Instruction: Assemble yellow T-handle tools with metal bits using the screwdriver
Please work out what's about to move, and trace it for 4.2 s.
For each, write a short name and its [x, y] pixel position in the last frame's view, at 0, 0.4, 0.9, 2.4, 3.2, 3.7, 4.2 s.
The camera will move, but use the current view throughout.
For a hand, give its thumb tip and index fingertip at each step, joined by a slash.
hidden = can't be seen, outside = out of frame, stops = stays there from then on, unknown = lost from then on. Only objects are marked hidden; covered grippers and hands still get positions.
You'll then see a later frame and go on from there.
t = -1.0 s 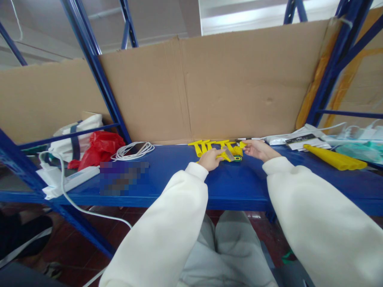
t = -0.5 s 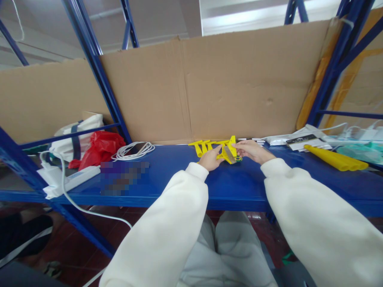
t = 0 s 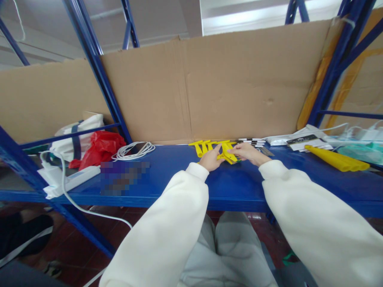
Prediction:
left hand: [223, 159]/[223, 143] [224, 159]/[223, 144] [223, 159]/[224, 143] [224, 160]/[227, 155] [226, 162]/[228, 158] [227, 162]/[230, 159] [225, 158]/[227, 154]
right hand: [222, 151]/[235, 154] [221, 150]/[233, 154] [221, 151]/[232, 150] [253, 152]/[250, 152] [230, 152]/[232, 152] [230, 153]/[230, 153] [229, 147]/[231, 145]

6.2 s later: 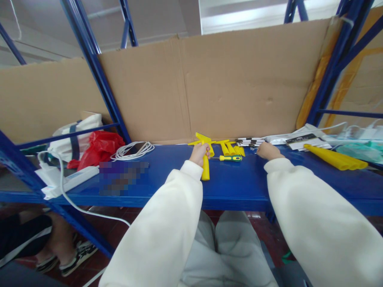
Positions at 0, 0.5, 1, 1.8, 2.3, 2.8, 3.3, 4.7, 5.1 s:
yellow T-handle tool: [205, 155] [211, 162] [212, 162] [212, 162] [211, 162] stops
green and yellow screwdriver: [231, 158] [231, 158] [231, 158] [231, 158] [231, 158] [230, 158] [231, 146] [241, 136] [239, 134]
yellow clamp plate: [203, 139] [218, 146] [219, 146] [220, 146] [220, 146] [213, 144] [210, 146] stops
left hand: [211, 146]/[206, 144] [220, 156]/[219, 153] [221, 155]/[220, 153] [222, 156]/[223, 153] [223, 157]/[221, 153] [218, 151]/[216, 149] [216, 153]/[214, 150] stops
right hand: [259, 153]/[257, 154] [256, 154]/[254, 152] [223, 150]/[227, 151] [225, 150]/[228, 145] [224, 153]/[227, 148] [227, 155]/[231, 151] [232, 147]/[234, 143] [241, 127]/[245, 131] [242, 126]/[245, 133]

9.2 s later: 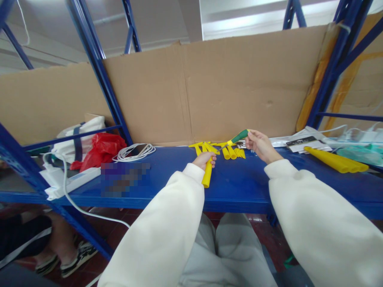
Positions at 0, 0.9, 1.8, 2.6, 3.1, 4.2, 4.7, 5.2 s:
green and yellow screwdriver: [238, 137] [238, 138] [238, 139] [238, 138] [239, 142] [240, 142] [240, 142] [236, 149]
right hand: [244, 130]/[246, 133] [243, 130]/[248, 135] [242, 130]/[248, 134] [242, 130]/[246, 135] [241, 130]/[248, 139] [244, 132]/[250, 137] [246, 133]/[251, 137] [239, 139]/[245, 142]

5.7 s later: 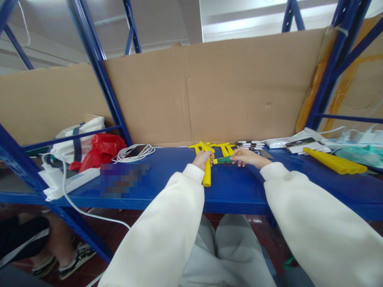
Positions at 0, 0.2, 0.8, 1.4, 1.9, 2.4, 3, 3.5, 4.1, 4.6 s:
yellow T-handle tool: [207, 164] [208, 164] [208, 150] [217, 158] [217, 158] [217, 158] [217, 157] [218, 156] [220, 153] [220, 152]
yellow clamp plate: [207, 147] [207, 147] [210, 139] [225, 156] [225, 156] [225, 155] [225, 153] [224, 152] [227, 149] [227, 148]
left hand: [213, 155]/[212, 152] [212, 154]/[211, 151] [212, 150]/[212, 135] [218, 164]/[227, 161] [219, 162]/[228, 159] [217, 162]/[227, 158] [217, 161]/[226, 155] [218, 161]/[227, 154] [216, 160]/[228, 150] [216, 158]/[228, 146]
right hand: [227, 159]/[233, 157] [232, 157]/[235, 157] [256, 156]/[253, 157] [256, 155]/[251, 153] [256, 156]/[251, 154] [249, 158]/[248, 159] [227, 156]/[229, 157] [226, 157]/[228, 154] [230, 151]/[231, 145] [242, 148]/[239, 147]

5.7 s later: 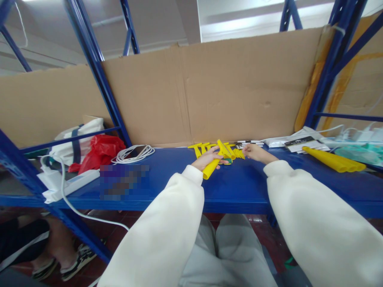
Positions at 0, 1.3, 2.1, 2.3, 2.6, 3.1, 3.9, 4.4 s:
yellow clamp plate: [224, 149] [229, 155] [229, 155] [228, 155] [229, 155] [232, 156] [225, 147] [212, 150]
left hand: [225, 157]/[223, 145] [229, 163]/[228, 149] [228, 162]/[227, 149] [228, 162]/[227, 149] [228, 162]/[228, 150] [229, 163]/[231, 149] [223, 155]/[221, 142] [217, 155]/[210, 146]
right hand: [240, 154]/[243, 154] [225, 150]/[230, 152] [226, 150]/[229, 152] [224, 150]/[230, 152] [225, 151]/[230, 151] [227, 151]/[228, 151] [228, 149]/[234, 152] [225, 162]/[227, 159]

